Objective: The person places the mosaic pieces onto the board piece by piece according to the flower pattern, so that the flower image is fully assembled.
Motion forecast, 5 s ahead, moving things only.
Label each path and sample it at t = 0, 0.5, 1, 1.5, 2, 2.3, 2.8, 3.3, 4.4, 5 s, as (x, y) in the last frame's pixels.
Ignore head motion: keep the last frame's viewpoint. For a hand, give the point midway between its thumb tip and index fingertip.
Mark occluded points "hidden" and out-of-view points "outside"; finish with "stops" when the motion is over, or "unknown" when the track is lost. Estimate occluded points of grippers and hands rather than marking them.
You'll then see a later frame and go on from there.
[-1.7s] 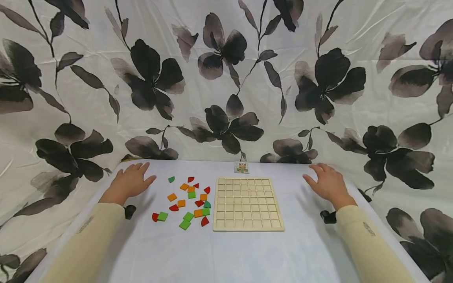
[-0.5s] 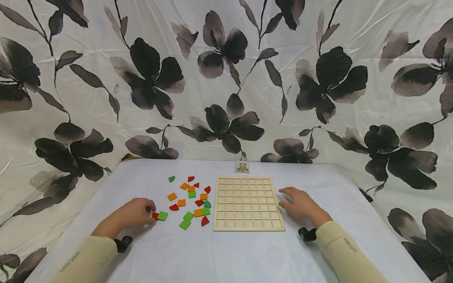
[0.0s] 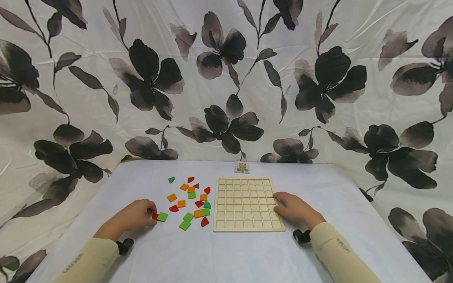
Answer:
red quarter-circle tile: (155, 216) (151, 216) (154, 206) (185, 197) (212, 194) (217, 190) (226, 188) (230, 188) (239, 187) (239, 187)
left hand: (151, 219) (147, 218) (153, 208) (183, 198) (206, 192) (210, 188) (221, 185) (225, 183) (234, 183) (232, 186)

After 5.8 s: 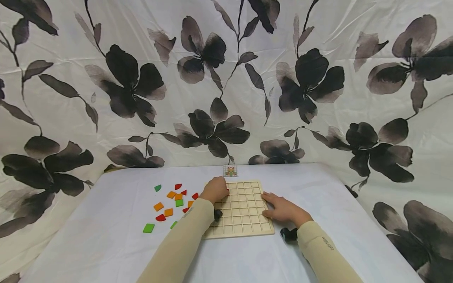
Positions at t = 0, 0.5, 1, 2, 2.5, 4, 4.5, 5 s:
red quarter-circle tile: (178, 186) (178, 186) (178, 186) (178, 186) (179, 186) (238, 189) (242, 190) (242, 191)
left hand: (220, 192) (221, 189) (221, 190) (174, 184) (174, 187) (232, 184) (237, 187) (235, 191)

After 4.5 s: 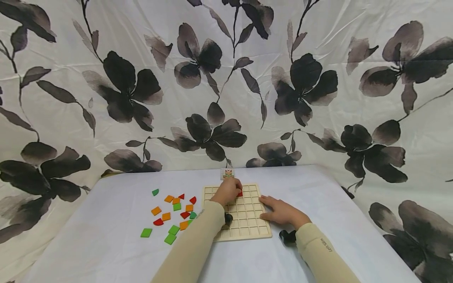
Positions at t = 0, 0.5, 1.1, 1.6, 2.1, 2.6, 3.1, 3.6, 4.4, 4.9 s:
red triangle tile: (182, 197) (182, 197) (182, 197) (182, 196) (182, 195) (190, 191) (213, 190) (229, 191) (231, 192) hidden
left hand: (234, 190) (233, 194) (223, 189) (184, 191) (177, 198) (185, 193) (207, 191) (223, 194) stops

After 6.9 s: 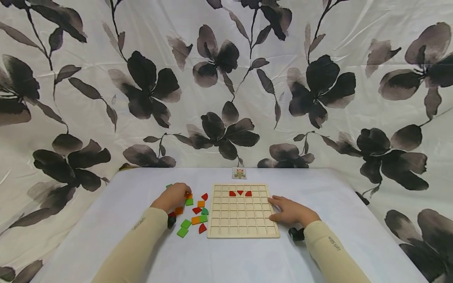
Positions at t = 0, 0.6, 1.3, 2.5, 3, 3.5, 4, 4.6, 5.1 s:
orange square tile: (188, 196) (190, 196) (209, 191) (240, 199) stops
left hand: (183, 196) (184, 197) (204, 192) (233, 198) (234, 199) (228, 194) (205, 194) (197, 203) (197, 203)

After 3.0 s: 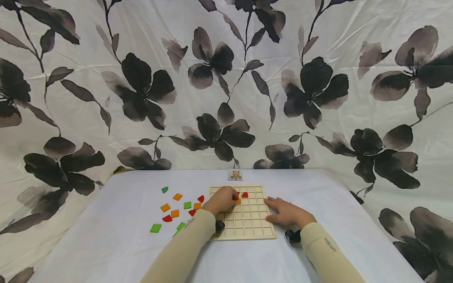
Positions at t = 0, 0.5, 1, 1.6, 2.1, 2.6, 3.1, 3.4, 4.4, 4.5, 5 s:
orange square tile: (197, 206) (197, 206) (197, 206) (197, 206) (199, 204) (212, 201) (225, 201) (229, 201) stops
left hand: (231, 200) (225, 196) (202, 196) (193, 205) (194, 205) (208, 201) (221, 201) (225, 200) (222, 199) (218, 196) (194, 191)

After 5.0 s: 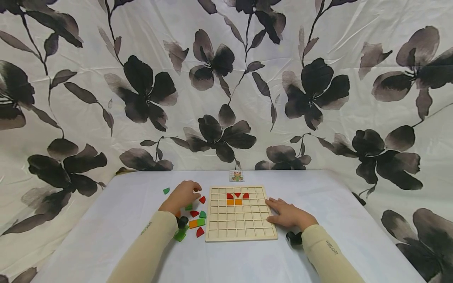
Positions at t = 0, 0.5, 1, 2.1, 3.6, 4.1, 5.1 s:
orange square tile: (179, 198) (179, 198) (180, 199) (223, 195) (247, 201) stops
left hand: (195, 192) (177, 197) (173, 198) (219, 196) (241, 202) (234, 198) (191, 216)

